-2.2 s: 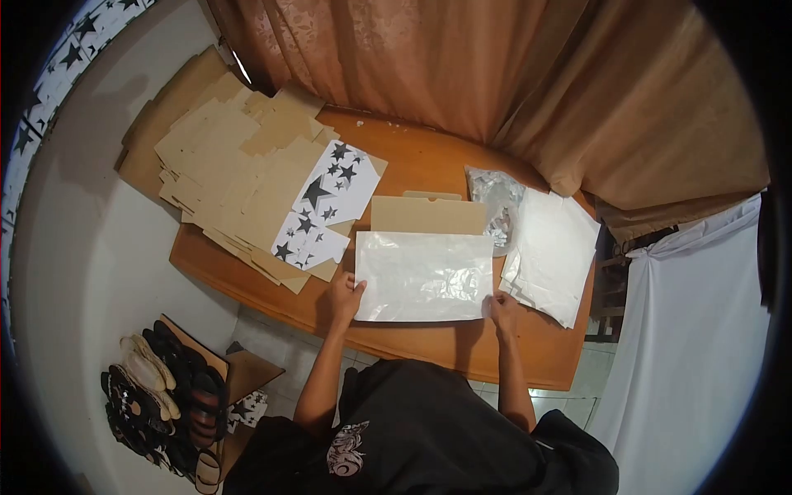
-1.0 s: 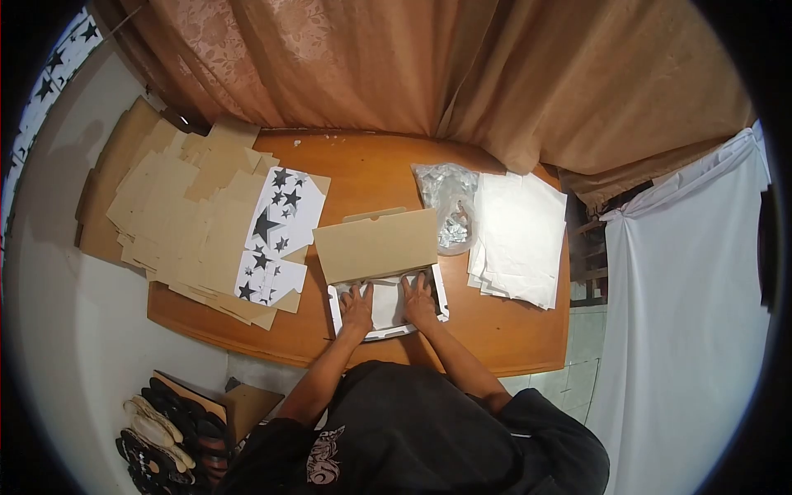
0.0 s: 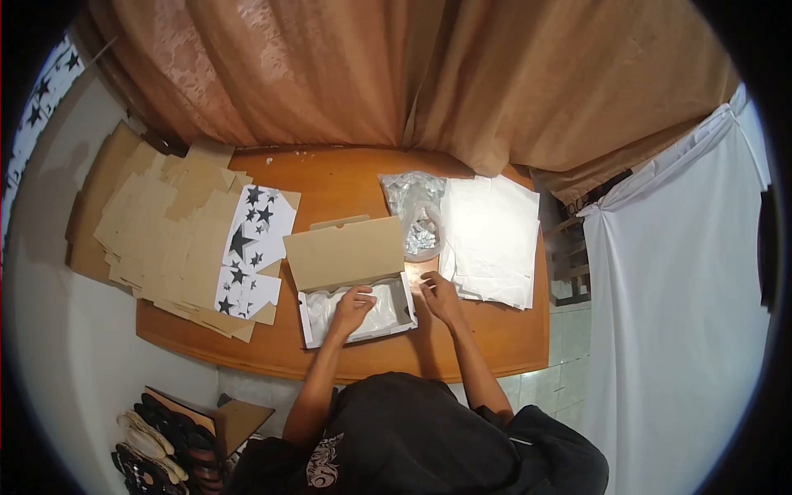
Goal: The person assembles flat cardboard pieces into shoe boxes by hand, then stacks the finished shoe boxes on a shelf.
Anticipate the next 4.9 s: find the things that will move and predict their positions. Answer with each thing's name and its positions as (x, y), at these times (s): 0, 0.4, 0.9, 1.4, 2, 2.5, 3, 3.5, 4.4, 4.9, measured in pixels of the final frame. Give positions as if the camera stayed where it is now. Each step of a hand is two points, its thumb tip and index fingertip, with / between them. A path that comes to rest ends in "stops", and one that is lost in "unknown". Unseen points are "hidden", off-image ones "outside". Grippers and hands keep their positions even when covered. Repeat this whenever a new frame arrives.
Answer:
star-patterned shoe box: (351, 282) (351, 282) (351, 282) (351, 282) (351, 294) (355, 310) stops
small silica gel packet: hidden hidden (416, 255) (355, 318) (355, 318) hidden hidden hidden hidden hidden
left hand: (375, 300)/(370, 293) (396, 295)/(394, 291) (359, 309)/(356, 305) (295, 303)/(294, 302) (282, 275)/(283, 267) (319, 341)/(295, 314) (320, 339)/(311, 319) (343, 344)/(347, 335) stops
right hand: (422, 287)/(423, 278) (421, 257)/(421, 246) (422, 252)/(424, 250) (381, 285)/(383, 277) (413, 241)/(410, 235) (384, 332)/(393, 313) (367, 335)/(369, 322) (373, 339)/(368, 328) (364, 351)/(354, 340) (363, 348)/(355, 340)

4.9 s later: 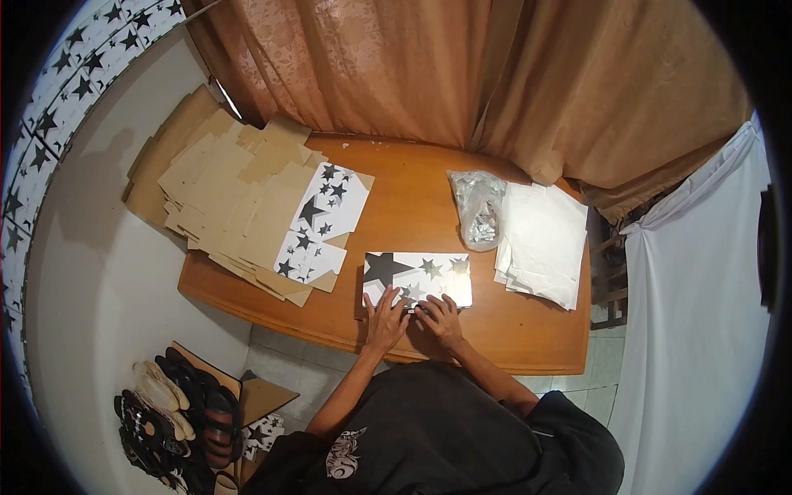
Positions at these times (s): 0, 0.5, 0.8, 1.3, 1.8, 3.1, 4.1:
star-patterned shoe box: (417, 281) (416, 279) (414, 281) (408, 281) (355, 327) hidden hidden
left hand: (406, 317)/(406, 301) (407, 316)/(406, 301) (435, 339)/(433, 326) (473, 342)/(430, 324) (410, 378)/(376, 380) unknown
right hand: (421, 320)/(416, 310) (426, 309)/(429, 291) (459, 263)/(471, 242) (461, 282)/(458, 265) (425, 352)/(411, 310) unknown

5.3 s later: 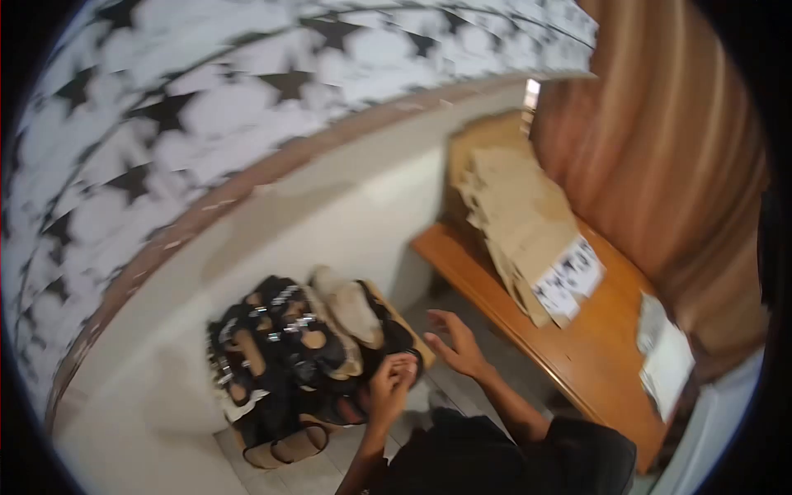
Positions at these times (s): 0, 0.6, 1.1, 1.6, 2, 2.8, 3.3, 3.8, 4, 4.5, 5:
star-patterned cardboard box blank: (564, 276) (564, 276) (564, 276) (564, 276) (567, 272) (615, 256) (647, 315) (660, 338) (654, 339) (652, 345) (632, 342)
left hand: (416, 371)/(415, 364) (506, 359)/(502, 354) (563, 331)/(558, 330) (562, 305)/(558, 302) (556, 309)/(553, 300) (609, 283)/(614, 265) (666, 283)/(662, 272) (645, 347)/(640, 325) (644, 340)/(643, 324) (640, 345)/(641, 327) (620, 351)/(620, 329)
right hand: (429, 337)/(433, 314) (537, 358)/(545, 347) (592, 347)/(594, 339) (581, 320)/(583, 314) (567, 314)/(575, 310) (628, 277)/(633, 272) (656, 340)/(663, 321) (675, 351)/(681, 333) (671, 356)/(676, 338) (672, 351)/(677, 330) (646, 326)/(655, 315)

